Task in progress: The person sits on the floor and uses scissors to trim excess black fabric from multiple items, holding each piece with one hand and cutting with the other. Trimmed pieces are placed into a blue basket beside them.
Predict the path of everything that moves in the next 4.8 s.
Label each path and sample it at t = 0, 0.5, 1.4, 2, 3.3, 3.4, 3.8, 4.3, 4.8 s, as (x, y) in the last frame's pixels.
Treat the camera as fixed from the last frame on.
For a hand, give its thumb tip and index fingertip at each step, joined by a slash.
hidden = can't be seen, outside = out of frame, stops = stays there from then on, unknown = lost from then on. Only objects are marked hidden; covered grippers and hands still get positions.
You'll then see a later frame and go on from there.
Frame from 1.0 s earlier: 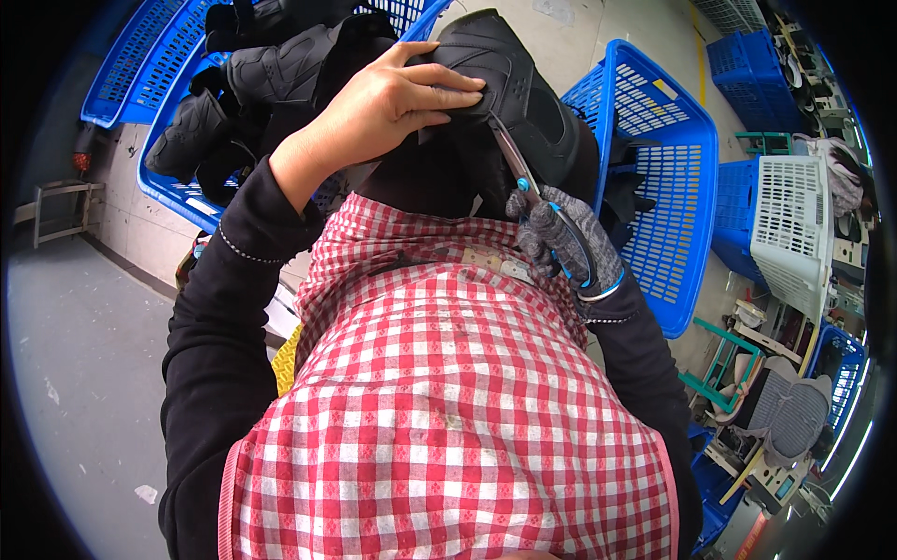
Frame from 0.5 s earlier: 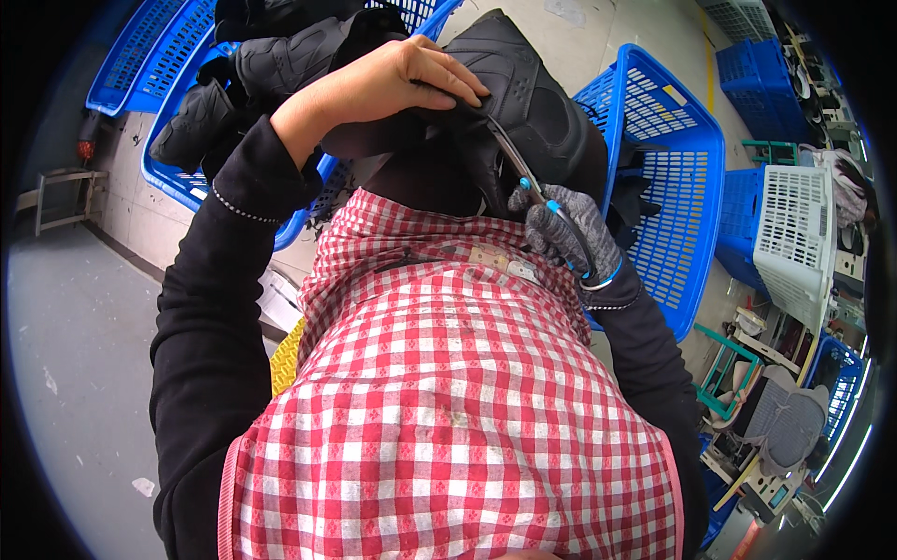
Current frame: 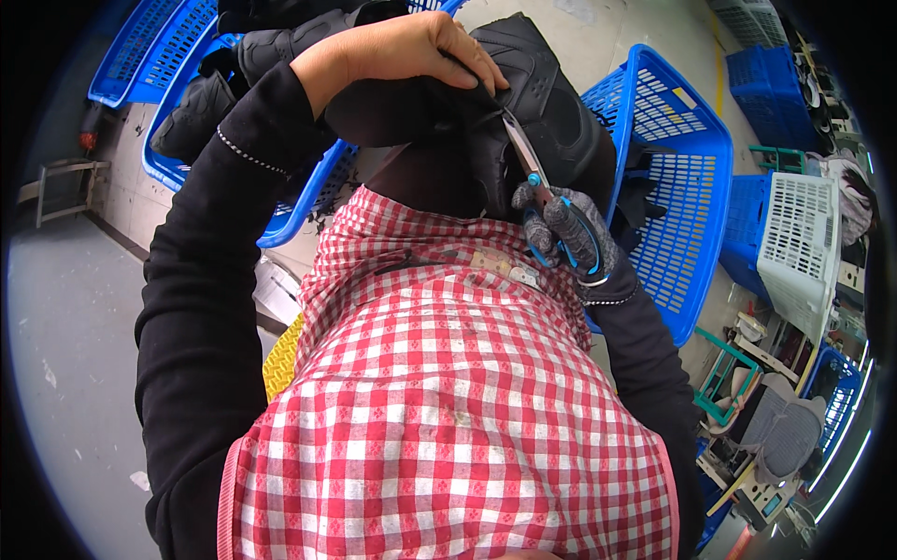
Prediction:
blue-handled scissors: (541, 189) (542, 176) (614, 198) (630, 155) (625, 162) (625, 166) (625, 174) (603, 177) (566, 189)
black boot upper: (491, 105) (473, 100) (481, 99) (499, 88) (484, 115) (496, 111) (466, 66) (525, 113) (507, 125)
left hand: (469, 88)/(493, 85) (459, 82)/(476, 84) (457, 70)/(480, 67) (471, 72)/(463, 68) (419, 49)/(436, 56) (421, 49)/(437, 50) (430, 62)/(427, 41) (523, 210)/(528, 170) (464, 37)/(461, 4)
right hand: (550, 201)/(520, 204) (540, 191)/(526, 191) (641, 234)/(582, 186) (601, 167)/(596, 142) (591, 171)/(611, 130) (589, 172)/(608, 135) (586, 176)/(606, 148) (546, 186)/(592, 144) (512, 209)/(542, 153)

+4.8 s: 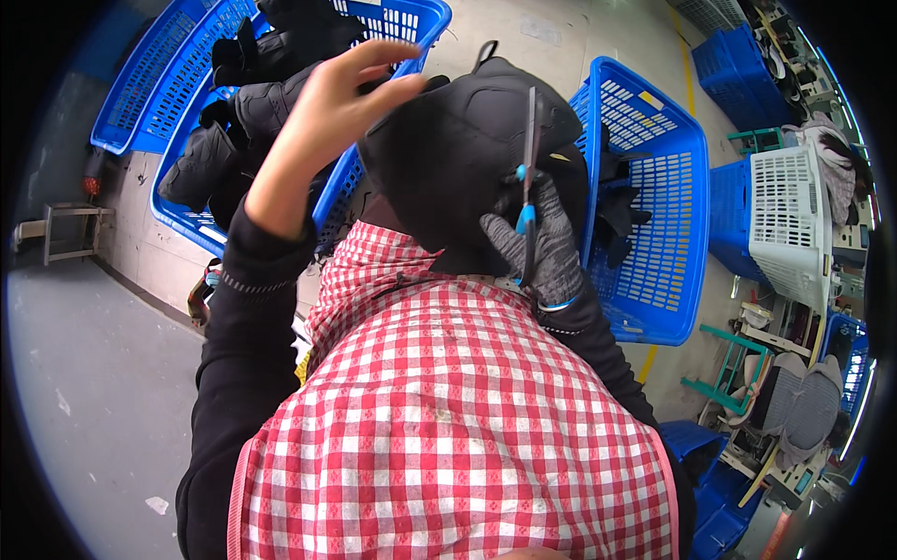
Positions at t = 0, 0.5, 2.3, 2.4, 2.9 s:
blue-handled scissors: (528, 203) (436, 254) (548, 177) (559, 173) (582, 211)
black boot upper: (469, 154) (421, 161) hidden hidden hidden
black boot upper: (278, 104) (278, 104) (311, 98) (329, 19) (512, 137)
left hand: (418, 84)/(414, 54) (366, 88)/(387, 104) (298, 109)/(288, 92) (366, 75)/(365, 55) (565, 253)/(583, 233)
right hand: (484, 228)/(502, 174) (446, 270)/(429, 223) (543, 182)/(532, 161) (549, 162)/(524, 153) (558, 215)/(562, 198)

